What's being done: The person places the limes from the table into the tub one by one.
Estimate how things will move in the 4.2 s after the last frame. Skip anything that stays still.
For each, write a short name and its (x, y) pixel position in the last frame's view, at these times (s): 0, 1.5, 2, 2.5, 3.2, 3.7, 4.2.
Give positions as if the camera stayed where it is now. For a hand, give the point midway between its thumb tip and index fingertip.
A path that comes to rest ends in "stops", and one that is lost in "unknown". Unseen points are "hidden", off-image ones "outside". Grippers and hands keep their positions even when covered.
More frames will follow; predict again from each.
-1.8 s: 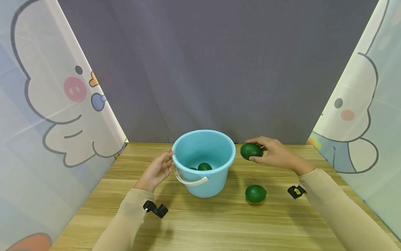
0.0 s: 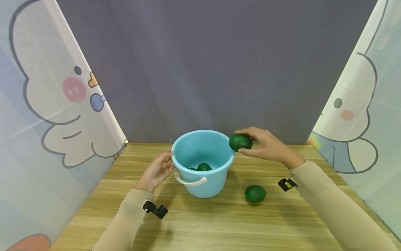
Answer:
green lime: (240, 143) (222, 145) (218, 148) (216, 150) (202, 164) stops
right hand: (239, 145) (220, 147) (215, 151) (213, 152) (222, 150) (230, 150) (238, 153)

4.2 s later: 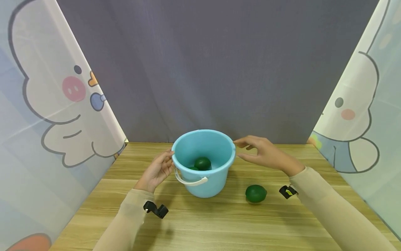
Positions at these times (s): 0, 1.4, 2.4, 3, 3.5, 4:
right hand: (238, 153) (251, 170) (254, 187) (255, 194) (255, 198) (254, 198)

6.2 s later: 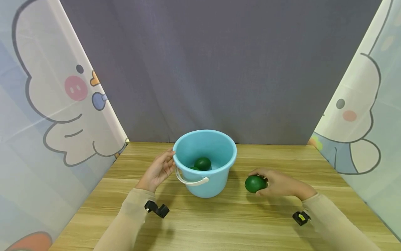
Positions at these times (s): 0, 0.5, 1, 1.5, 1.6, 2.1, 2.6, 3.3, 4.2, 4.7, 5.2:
green lime: (256, 184) (254, 180) (254, 175) (253, 171) (253, 170) (253, 168) (254, 163) (254, 159) (251, 152) (250, 148) (247, 146)
right hand: (255, 189) (253, 186) (253, 180) (252, 175) (252, 174) (252, 172) (253, 167) (253, 163) (251, 156) (249, 152) (246, 149)

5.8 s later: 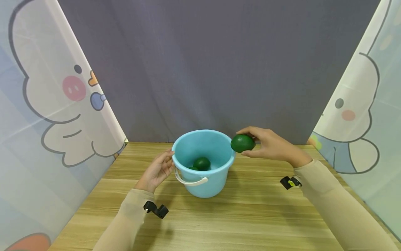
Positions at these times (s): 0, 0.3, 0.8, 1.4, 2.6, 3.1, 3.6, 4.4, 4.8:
green lime: (242, 144) (242, 144) (237, 143) (230, 144) (221, 148) (209, 166) stops
right hand: (242, 147) (240, 147) (235, 147) (229, 147) (219, 151) (217, 151) (220, 152) (226, 155) (231, 156)

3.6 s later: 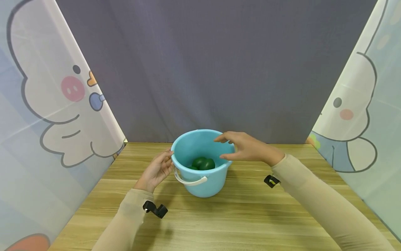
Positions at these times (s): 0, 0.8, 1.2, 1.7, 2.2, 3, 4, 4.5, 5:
right hand: (218, 152) (224, 155) (229, 155) (235, 156) (241, 156) (247, 159) (253, 164) (253, 166) (254, 168)

